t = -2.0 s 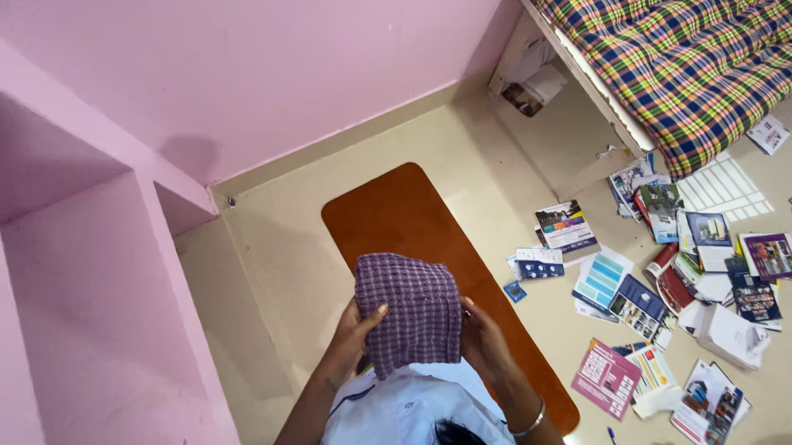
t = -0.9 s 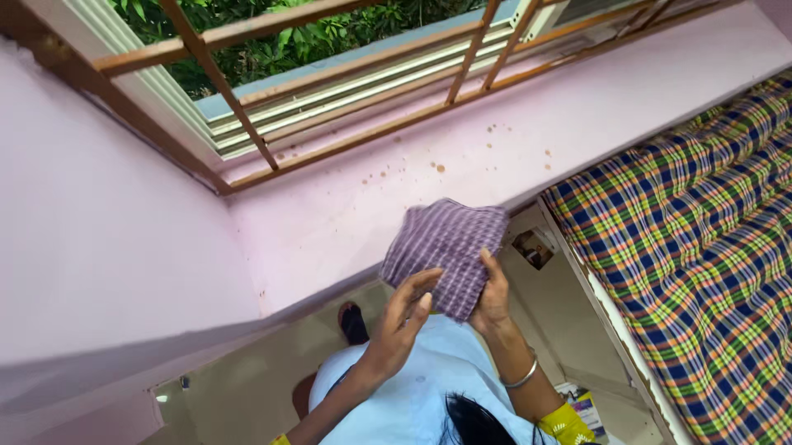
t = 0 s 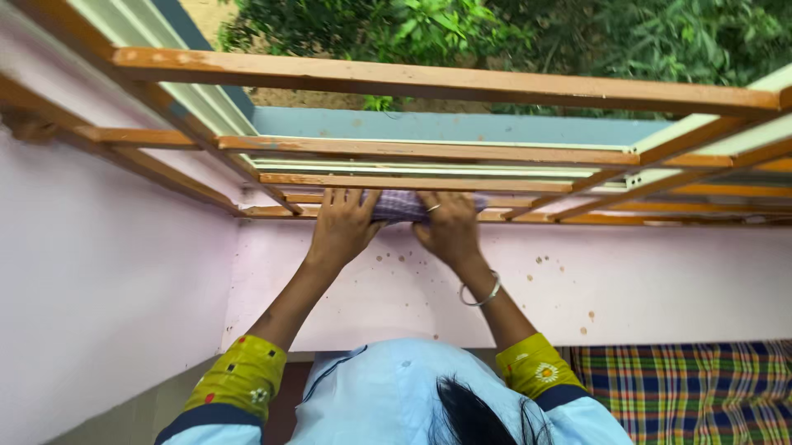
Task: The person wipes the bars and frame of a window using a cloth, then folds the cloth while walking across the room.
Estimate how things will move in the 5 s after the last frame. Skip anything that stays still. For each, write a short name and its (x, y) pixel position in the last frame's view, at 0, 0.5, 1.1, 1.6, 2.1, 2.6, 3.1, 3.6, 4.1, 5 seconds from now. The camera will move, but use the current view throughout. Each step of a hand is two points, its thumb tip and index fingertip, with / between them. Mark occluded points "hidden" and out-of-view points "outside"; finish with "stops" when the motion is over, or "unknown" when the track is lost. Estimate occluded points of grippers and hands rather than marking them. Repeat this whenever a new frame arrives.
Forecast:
purple checkered cloth: (398, 205) (347, 206) (468, 206) (369, 207) (410, 208) (447, 209) (337, 185) (501, 190) (317, 182) (315, 180)
left hand: (390, 226)/(377, 186) (336, 218)/(337, 189) (455, 212)/(465, 188) (367, 207)/(358, 190) (392, 213)/(401, 188) (427, 242)/(446, 213) (331, 194)/(317, 160) (475, 198)/(490, 164) (310, 193)/(299, 159) (298, 197)/(295, 162)
right hand: (415, 221)/(419, 190) (349, 214)/(353, 202) (462, 209)/(477, 185) (379, 218)/(375, 190) (417, 213)/(414, 192) (464, 239)/(467, 218) (338, 206)/(338, 162) (494, 200)/(505, 167) (326, 193)/(324, 160) (331, 193)/(319, 163)

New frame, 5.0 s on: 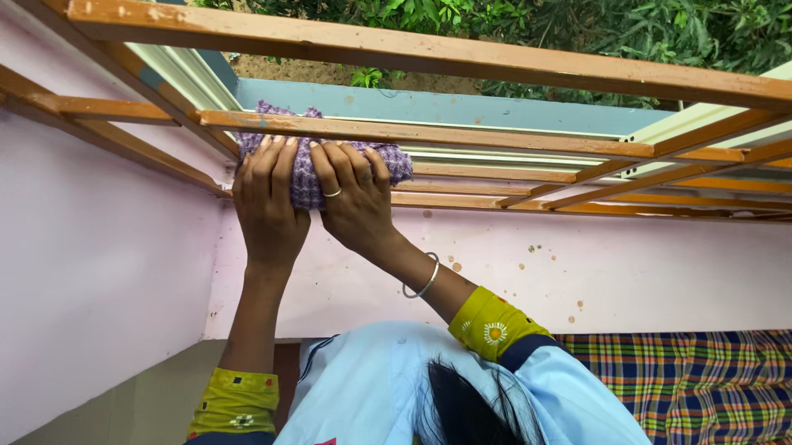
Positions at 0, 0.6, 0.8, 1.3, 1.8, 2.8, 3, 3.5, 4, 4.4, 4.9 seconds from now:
purple checkered cloth: (312, 163) (480, 198) (404, 189) (432, 196) (335, 188) (339, 206) (344, 205) (430, 209) (420, 212) (437, 196) (385, 189)
left hand: (294, 180)/(291, 144) (459, 217)/(476, 184) (382, 203)/(393, 173) (410, 203)/(426, 174) (318, 193)/(323, 168) (329, 219)/(326, 193) (336, 221)/(330, 192) (402, 221)/(417, 194) (392, 231)/(410, 203) (404, 203)/(427, 175) (363, 201)/(369, 166)
right hand: (329, 178)/(318, 146) (478, 223)/(492, 186) (409, 214)/(413, 178) (434, 210)/(441, 177) (357, 210)/(342, 179) (352, 228)/(341, 192) (359, 224)/(346, 191) (440, 224)/(437, 196) (449, 230)/(438, 205) (432, 214)/(443, 176) (403, 210)/(392, 177)

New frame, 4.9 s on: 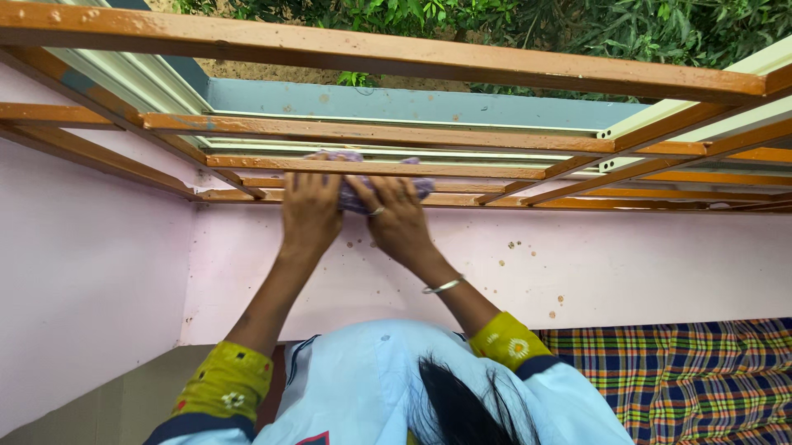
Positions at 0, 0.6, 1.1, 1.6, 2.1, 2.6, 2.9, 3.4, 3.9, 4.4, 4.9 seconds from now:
purple checkered cloth: (353, 188) (307, 187) (461, 189) (292, 187) (537, 219) (278, 170) (402, 170) (324, 169) (478, 177) (345, 193) (450, 195)
left hand: (332, 201)/(335, 164) (287, 195)/(290, 163) (434, 207)/(451, 177) (274, 210)/(272, 173) (559, 282)/(594, 261) (267, 190)/(253, 141) (392, 182)/(391, 141) (307, 173)/(299, 137) (454, 192)/(468, 151) (327, 217)/(327, 180) (427, 204)/(442, 173)
right hand: (372, 209)/(356, 176) (325, 203)/(318, 175) (455, 206)/(466, 179) (312, 202)/(294, 172) (511, 246)/(550, 237) (283, 185)/(278, 145) (400, 191)/(409, 153) (329, 183)/(328, 145) (473, 187)/(486, 164) (348, 222)/(350, 183) (456, 205)/(457, 177)

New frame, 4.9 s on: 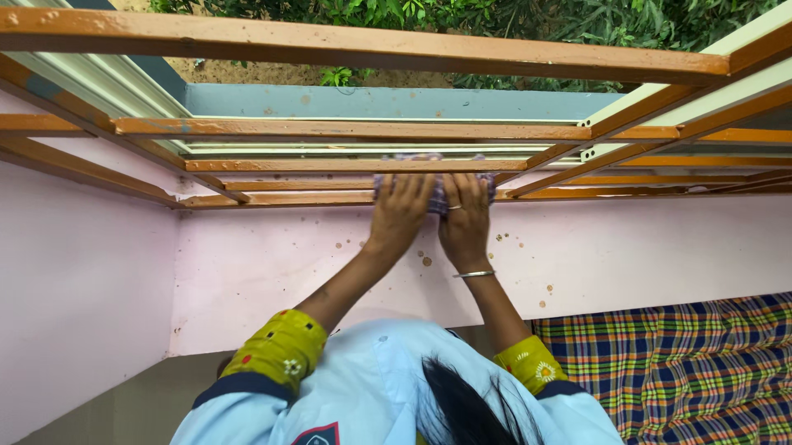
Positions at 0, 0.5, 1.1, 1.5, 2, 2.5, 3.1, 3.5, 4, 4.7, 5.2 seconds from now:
purple checkered cloth: (437, 190) (278, 189) (427, 186) (283, 194) (429, 204) (306, 207) (479, 228) (647, 162) (625, 152) (780, 158) (627, 158)
left hand: (415, 201)/(428, 169) (263, 204)/(259, 171) (403, 202)/(417, 170) (261, 233)/(264, 200) (412, 222)/(424, 192) (291, 223)/(288, 194) (470, 244)/(484, 206) (604, 200)/(651, 169) (598, 183)/(628, 156) (736, 172)/(788, 139) (603, 181)/(633, 144)
right hand: (444, 201)/(443, 172) (292, 211)/(278, 175) (423, 194)/(433, 171) (304, 220)/(274, 196) (439, 224)/(437, 192) (327, 226)/(304, 194) (487, 247)/(487, 216) (621, 192)/(665, 154) (615, 159)/(645, 143) (750, 163)/outside (617, 173)/(636, 143)

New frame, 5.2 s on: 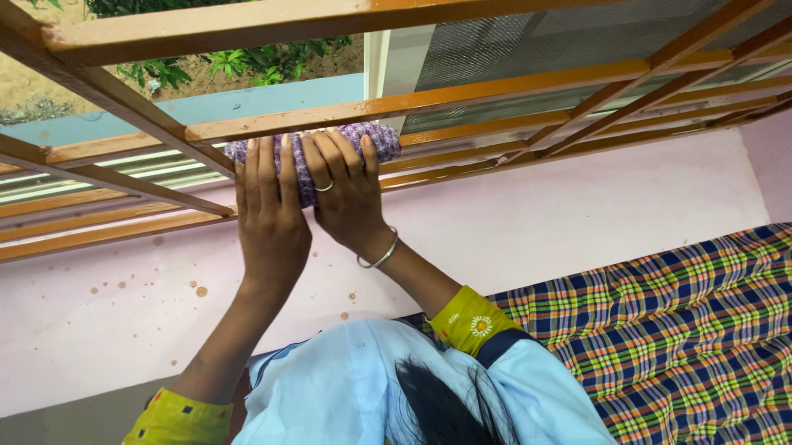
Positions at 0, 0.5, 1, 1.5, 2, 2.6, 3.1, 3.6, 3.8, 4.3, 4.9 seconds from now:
purple checkered cloth: (307, 157) (507, 137) (335, 185) (437, 163) (377, 179) (323, 196) (416, 187) (331, 200) (345, 204) (420, 188) (297, 224)
left hand: (286, 189)/(285, 142) (462, 187)/(490, 156) (318, 211)/(317, 169) (405, 179)/(423, 142) (362, 190)/(361, 166) (292, 227)/(306, 181) (394, 215)/(405, 183) (316, 229)/(321, 190) (333, 222)/(331, 190) (394, 207)/(406, 173) (275, 269)/(275, 231)
right hand: (320, 173)/(306, 139) (484, 173)/(511, 141) (345, 202)/(335, 167) (442, 182)/(454, 144) (387, 184)/(387, 152) (339, 207)/(317, 180) (422, 218)/(427, 178) (343, 224)/(340, 186) (350, 215)/(346, 184) (421, 199)/(431, 161) (318, 243)/(306, 211)

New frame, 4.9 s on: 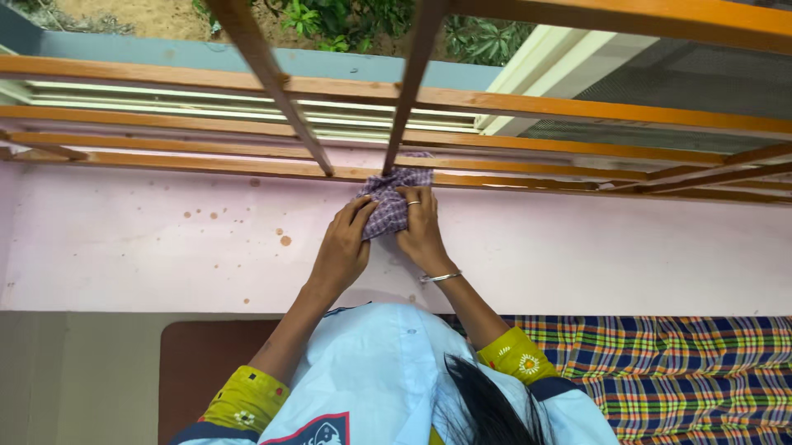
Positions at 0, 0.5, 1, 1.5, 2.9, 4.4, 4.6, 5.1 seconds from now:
purple checkered cloth: (391, 200) (323, 183) (91, 153) (276, 180) (90, 151) (165, 130) outside (240, 136)
left hand: (362, 238)/(374, 202) (244, 217)/(261, 189) (103, 199)/(54, 151) (257, 195)/(265, 160) (95, 184)/(65, 130) (150, 148)/(147, 110) outside (233, 163)/(227, 118)
right hand: (401, 223)/(399, 190) (319, 211)/(349, 180) (117, 189)/(92, 146) (287, 205)/(278, 162) (110, 169)/(74, 125) (176, 153)/(154, 105) (4, 159)/outside (242, 153)/(241, 114)

